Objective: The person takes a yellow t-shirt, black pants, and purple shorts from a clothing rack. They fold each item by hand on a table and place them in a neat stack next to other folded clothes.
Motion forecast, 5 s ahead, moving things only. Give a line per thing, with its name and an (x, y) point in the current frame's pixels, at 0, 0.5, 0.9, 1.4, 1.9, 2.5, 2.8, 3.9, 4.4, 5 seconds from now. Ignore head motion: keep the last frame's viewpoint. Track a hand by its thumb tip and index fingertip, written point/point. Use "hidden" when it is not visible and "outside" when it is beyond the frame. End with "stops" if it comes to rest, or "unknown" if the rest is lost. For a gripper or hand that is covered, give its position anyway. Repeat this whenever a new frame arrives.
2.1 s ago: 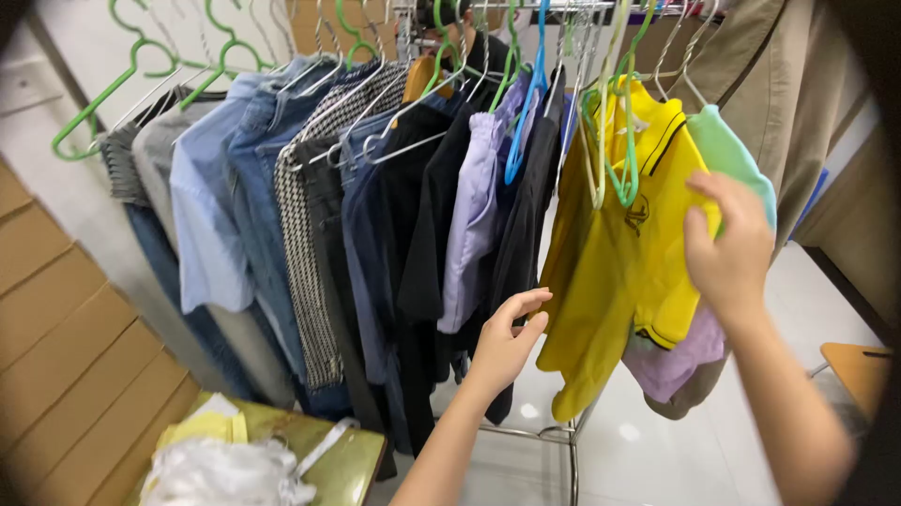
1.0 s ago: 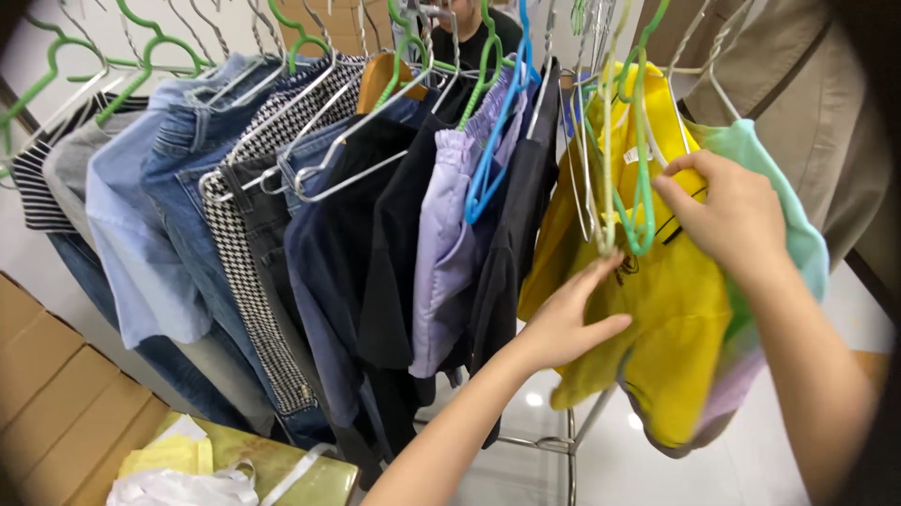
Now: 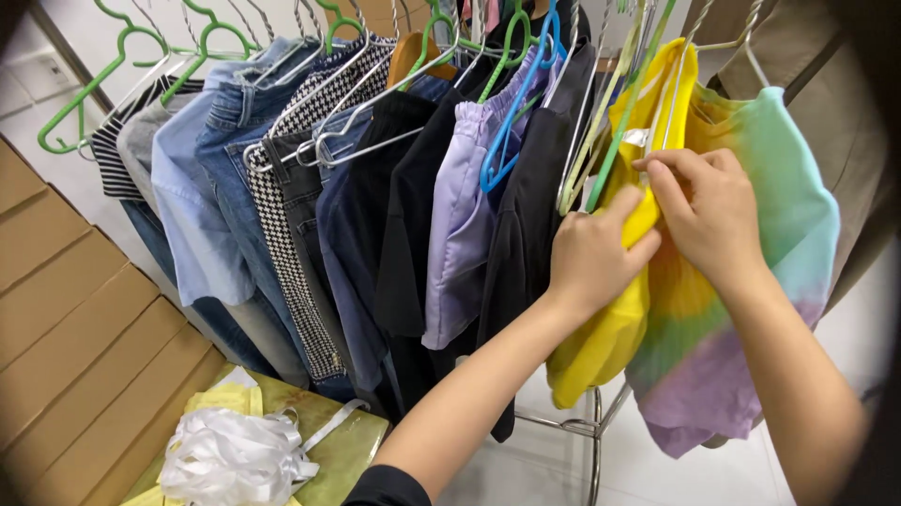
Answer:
yellow polo t-shirt: (619, 281) (603, 304) (557, 370) (540, 394) (523, 396) outside outside outside outside outside
white wire hanger: (672, 112) (728, 87) (687, 91) (702, 136) (702, 136) hidden hidden hidden hidden hidden
left hand: (656, 231)/(640, 197) (619, 252)/(593, 256) (596, 248)/(582, 257) (560, 251)/(559, 255) (474, 303)/(474, 309) outside outside unknown
right hand: (655, 167)/(639, 166) (774, 100)/(773, 70) (725, 115)/(723, 69) (573, 276)/(623, 235) (496, 343)/(530, 314) outside outside outside unknown

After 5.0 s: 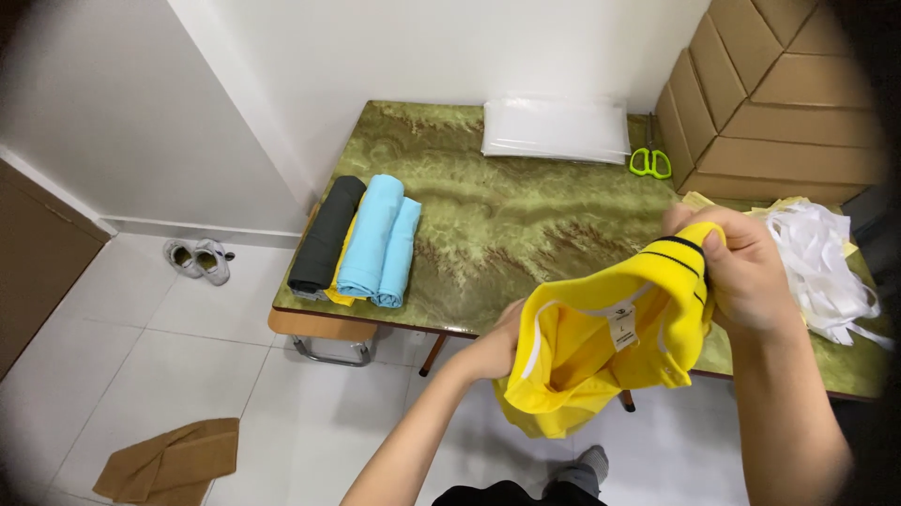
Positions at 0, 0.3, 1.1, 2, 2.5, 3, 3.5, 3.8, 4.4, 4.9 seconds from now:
yellow polo t-shirt: (602, 337) (604, 347) (599, 368) (588, 379) (593, 383) (567, 377) (561, 352) (563, 353) (603, 392) (616, 360)
left hand: (543, 348)/(552, 305) (549, 348)/(564, 331) (490, 339)/(495, 325) (477, 347)/(473, 345) (483, 423)/(471, 365) (516, 370)/(510, 346) (622, 339)/(594, 308) (582, 336)/(588, 316) (596, 358)/(602, 355) (576, 391)/(552, 373)
right hand: (708, 237)/(683, 258) (682, 247)/(658, 264) (707, 298)/(697, 300) (681, 284)/(674, 281) (664, 306)/(661, 322) (660, 287)/(644, 298) (581, 327)/(590, 316) (599, 354)/(587, 338) (623, 353)/(634, 351) (660, 311)/(686, 315)

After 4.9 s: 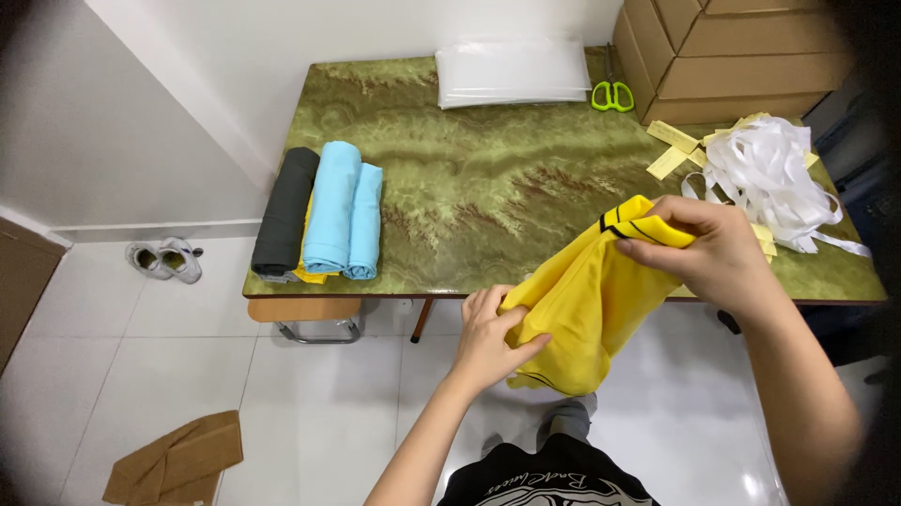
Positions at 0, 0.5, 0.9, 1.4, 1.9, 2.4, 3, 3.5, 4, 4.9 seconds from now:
yellow polo t-shirt: (584, 302) (601, 284) (598, 319) (629, 321) (672, 282) (661, 292) (605, 259) (528, 150) (507, 121) (503, 138)
left hand: (549, 338)/(526, 324) (526, 348)/(516, 345) (568, 284)/(579, 277) (548, 301)/(557, 293) (591, 361)/(573, 334) (481, 285)/(481, 278) (440, 262)/(442, 257) (361, 126)/(382, 126) (404, 101)/(415, 101) (439, 113)/(418, 99)
right hand: (621, 247)/(647, 248) (657, 242)/(677, 232) (678, 277)/(686, 261) (717, 274)/(718, 248) (735, 242)/(761, 231) (773, 225)/(804, 223) (735, 170)/(765, 167) outside (541, 19)/(550, 18) (463, 153)/(457, 145)

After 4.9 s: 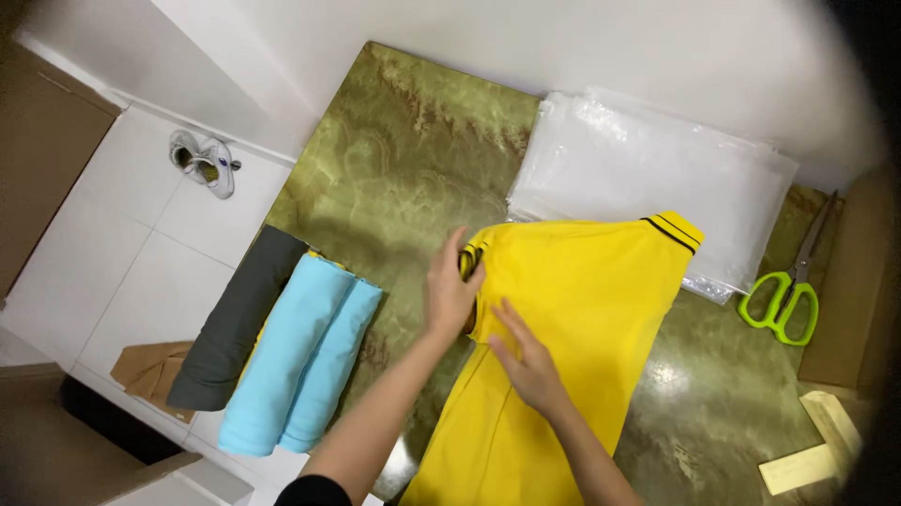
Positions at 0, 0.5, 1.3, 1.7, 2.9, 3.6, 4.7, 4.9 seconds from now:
yellow polo t-shirt: (556, 351) (568, 371) (556, 374) (550, 380) (529, 425) (516, 464) (493, 477) (489, 487)
left hand: (481, 266)/(461, 225) (577, 358)/(581, 329) (564, 245)/(556, 242) (544, 275)/(565, 253) (515, 326)/(533, 317) (495, 391)/(519, 351) (467, 421)/(470, 400) (466, 427)/(470, 404)
right hand: (490, 340)/(491, 308) (703, 285)/(723, 272) (646, 326)/(663, 288) (633, 335)/(653, 302) (599, 387)/(611, 344) (571, 441)/(596, 386) (542, 456)/(559, 401) (530, 469)/(550, 416)

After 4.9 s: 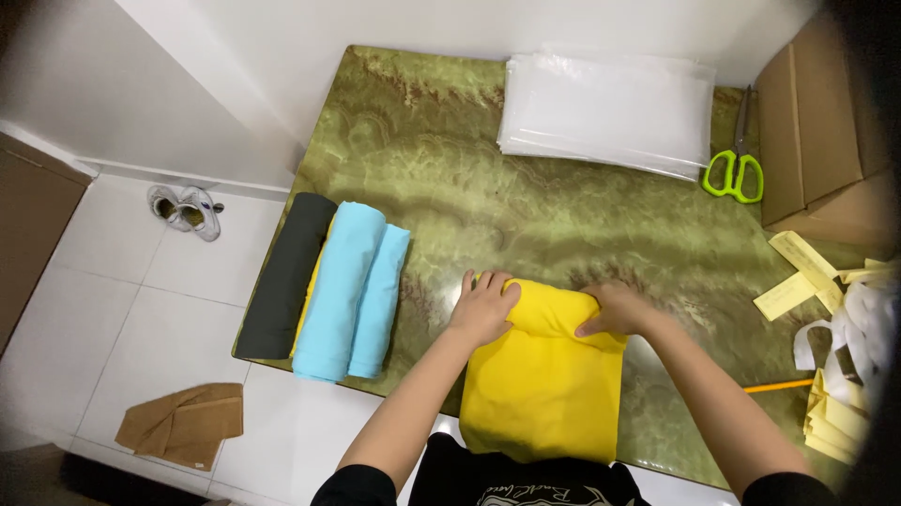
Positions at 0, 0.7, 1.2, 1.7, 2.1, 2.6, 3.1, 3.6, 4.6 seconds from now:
yellow polo t-shirt: (543, 365) (544, 392) (546, 380) (548, 321) (551, 339) (546, 363) (565, 382) (541, 403) (275, 255)
left hand: (510, 323)/(510, 300) (517, 382)/(510, 336) (522, 358)/(517, 304) (530, 297)/(521, 248) (505, 309)/(517, 297) (534, 340)/(525, 329) (534, 411)/(540, 358) (486, 446)/(474, 378) (233, 318)/(209, 295)
right hand: (574, 335)/(579, 297) (575, 375)/(571, 349) (566, 362)/(570, 328) (574, 288)/(575, 248) (565, 299)/(573, 262) (567, 357)/(571, 326) (628, 387)/(663, 374) (545, 425)/(584, 397) (260, 214)/(295, 195)

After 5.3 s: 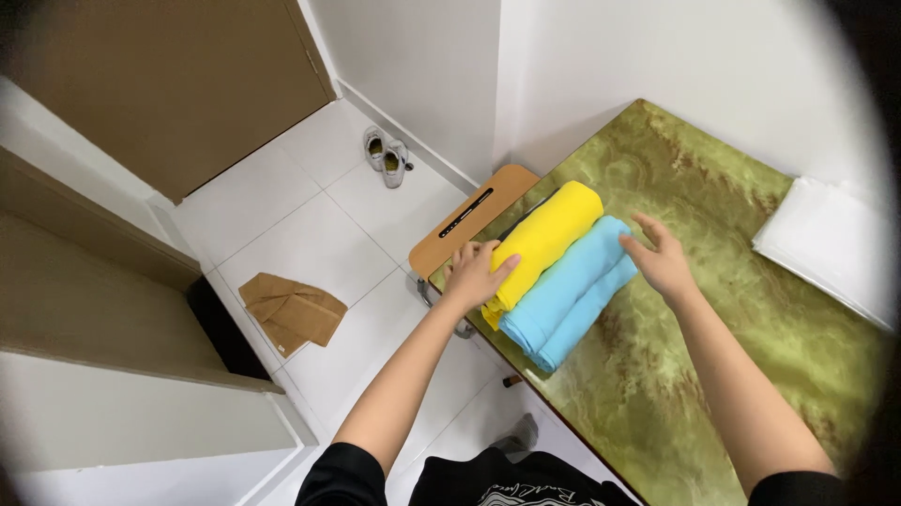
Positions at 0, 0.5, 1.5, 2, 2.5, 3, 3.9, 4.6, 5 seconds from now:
left hand: (519, 253)/(495, 243) (489, 327)/(469, 298) outside unknown
right hand: (619, 239)/(634, 216) (672, 379)/(685, 354) outside unknown

